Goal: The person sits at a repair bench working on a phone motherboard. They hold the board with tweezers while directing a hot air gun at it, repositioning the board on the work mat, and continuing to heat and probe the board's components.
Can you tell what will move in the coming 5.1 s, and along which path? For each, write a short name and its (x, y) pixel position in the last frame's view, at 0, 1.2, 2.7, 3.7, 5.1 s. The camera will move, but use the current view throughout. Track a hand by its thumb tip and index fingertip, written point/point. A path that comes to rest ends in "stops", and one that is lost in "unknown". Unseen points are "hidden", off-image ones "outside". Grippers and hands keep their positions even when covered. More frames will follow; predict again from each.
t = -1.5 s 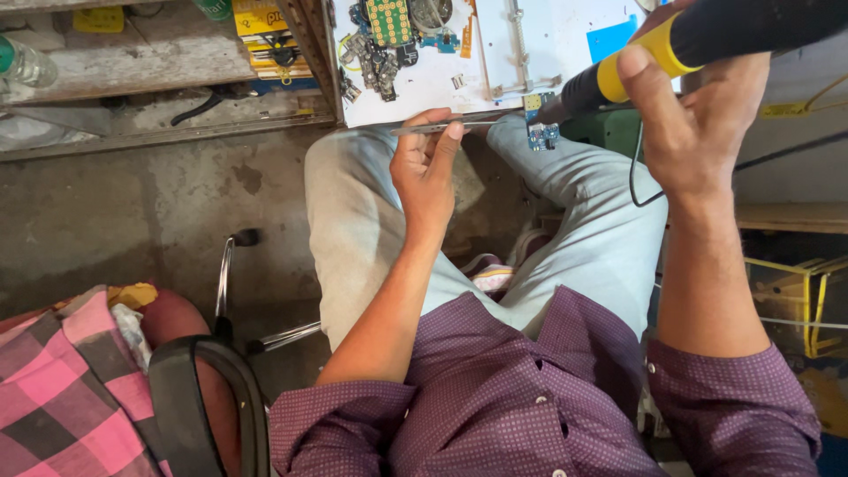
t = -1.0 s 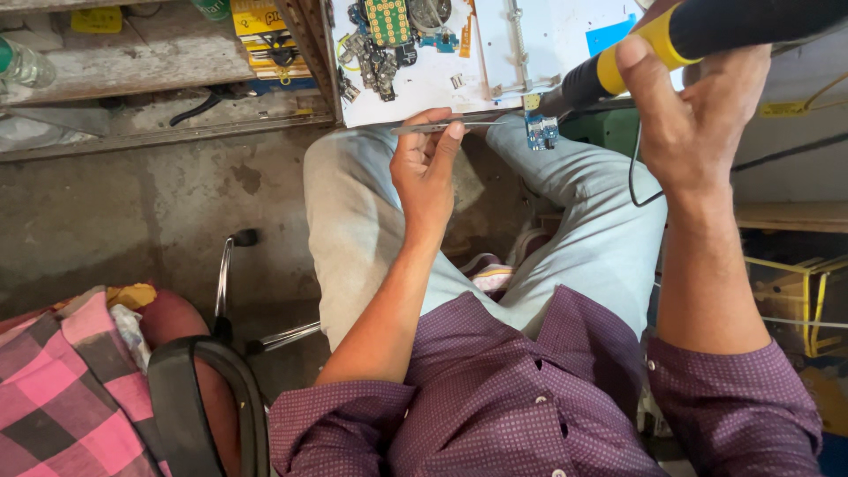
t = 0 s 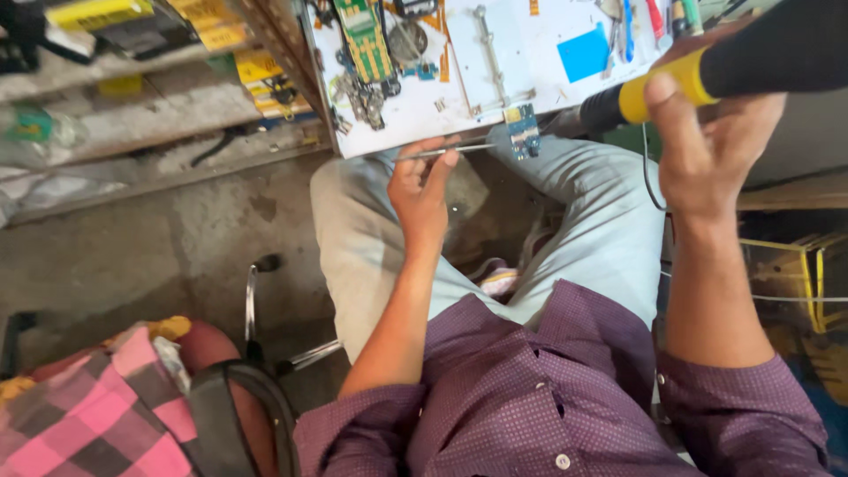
black and yellow hot air gun: (735, 66) (689, 112) (650, 97) (634, 107) (662, 99)
metal tweezers: (444, 151) (443, 182) stops
left hand: (450, 155)/(438, 141) (448, 189)/(436, 176) stops
right hand: (658, 91)/(702, 59) (617, 122)/(656, 97) (575, 118)/(606, 92) (560, 130)/(594, 104) (594, 117)/(626, 88)

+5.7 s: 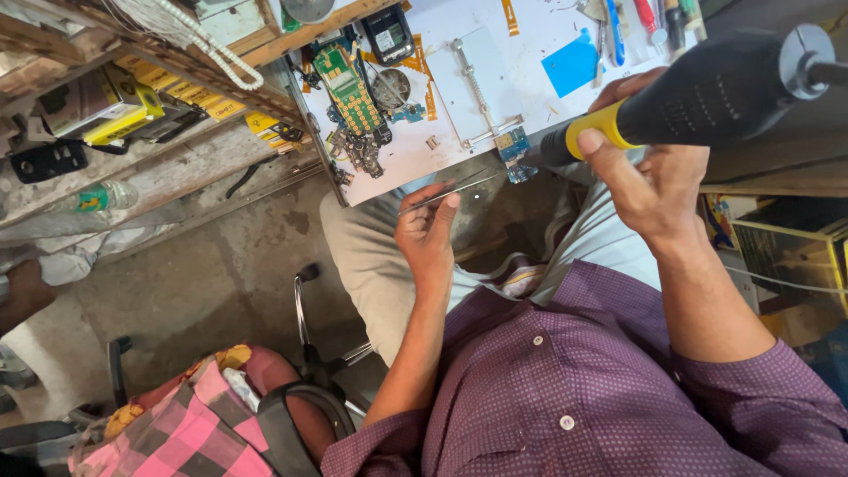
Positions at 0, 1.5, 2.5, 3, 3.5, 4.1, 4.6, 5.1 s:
black and yellow hot air gun: (656, 113) (646, 109) (643, 101) (684, 89) (685, 91) (684, 88) (676, 89) (671, 84)
right hand: (588, 138)/(620, 101) (575, 132)/(604, 100) (575, 127)/(604, 93) (612, 109)/(649, 74) (614, 111)/(651, 74) (615, 107)/(646, 79) (606, 109)/(640, 77) (601, 107)/(637, 76)

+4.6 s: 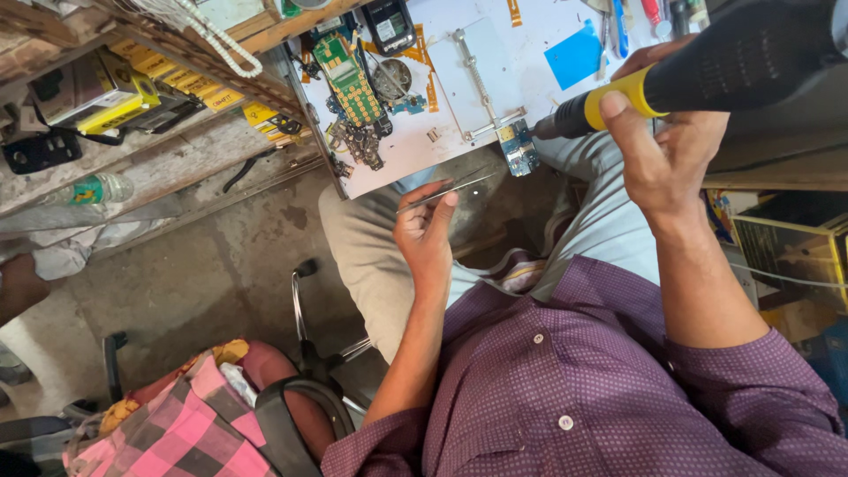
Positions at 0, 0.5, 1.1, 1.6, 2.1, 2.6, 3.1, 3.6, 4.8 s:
black and yellow hot air gun: (680, 81) (675, 76) (667, 80) (690, 80) (680, 96) (659, 112) (658, 113) (666, 110) (650, 111)
right hand: (609, 101)/(643, 68) (604, 100)/(640, 68) (596, 98)/(630, 68) (617, 100)/(650, 71) (611, 116)/(646, 87) (590, 131)/(625, 102) (588, 133)/(623, 102) (593, 136)/(628, 102) (583, 134)/(613, 105)

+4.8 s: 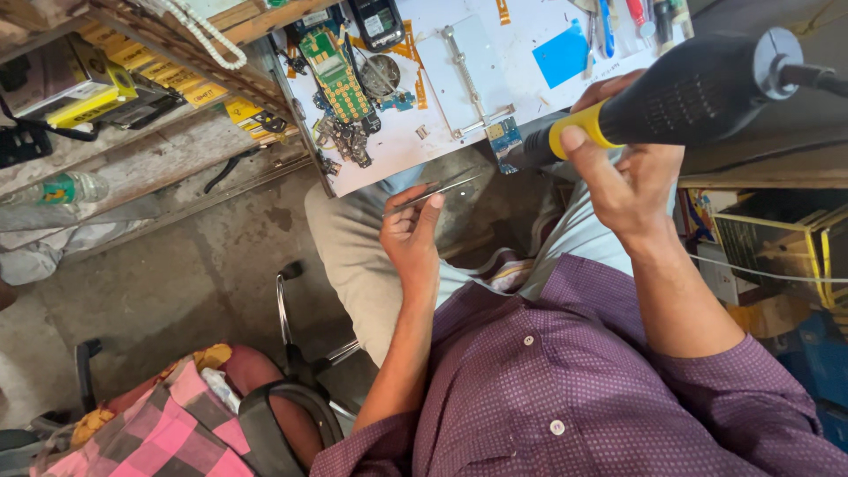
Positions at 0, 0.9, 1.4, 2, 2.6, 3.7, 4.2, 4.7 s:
black and yellow hot air gun: (636, 110) (638, 95) (632, 93) (639, 90) (636, 92) (658, 88) (654, 93) (645, 104)
right hand: (571, 132)/(600, 104) (572, 121)/(605, 83) (567, 121)/(599, 83) (572, 117)/(606, 78) (569, 117)/(603, 81) (584, 112)/(620, 82) (582, 119)/(614, 88) (578, 131)/(611, 94)

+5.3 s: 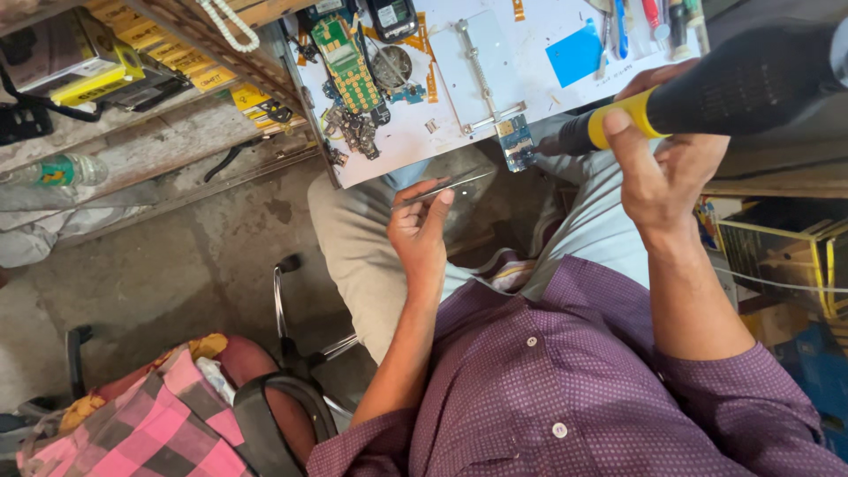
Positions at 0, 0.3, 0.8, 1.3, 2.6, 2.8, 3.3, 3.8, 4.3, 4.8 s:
black and yellow hot air gun: (685, 101) (685, 99) (690, 94) (690, 90) (681, 72) (684, 70) (682, 72) (660, 81) (625, 95) (638, 84)
right hand: (610, 115)/(648, 92) (613, 115)/(651, 92) (617, 109)/(656, 82) (617, 107)/(658, 77) (612, 93)/(655, 61) (611, 91)/(654, 59) (611, 92)/(654, 63) (587, 106)/(622, 74) (557, 118)/(591, 87) (568, 111)/(602, 76)

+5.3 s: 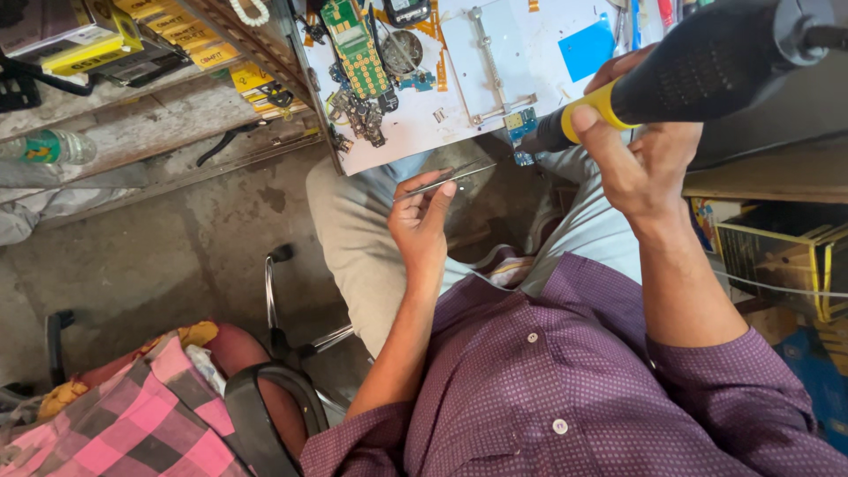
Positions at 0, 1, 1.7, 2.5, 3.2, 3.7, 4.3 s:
black and yellow hot air gun: (651, 90) (671, 87) (674, 88) (660, 91) (651, 73) (645, 68) (661, 78)
right hand: (578, 114)/(614, 81) (598, 111)/(637, 84) (602, 113)/(639, 80) (589, 116)/(627, 83) (581, 97)/(619, 69) (574, 93)/(615, 60) (589, 105)/(625, 72)

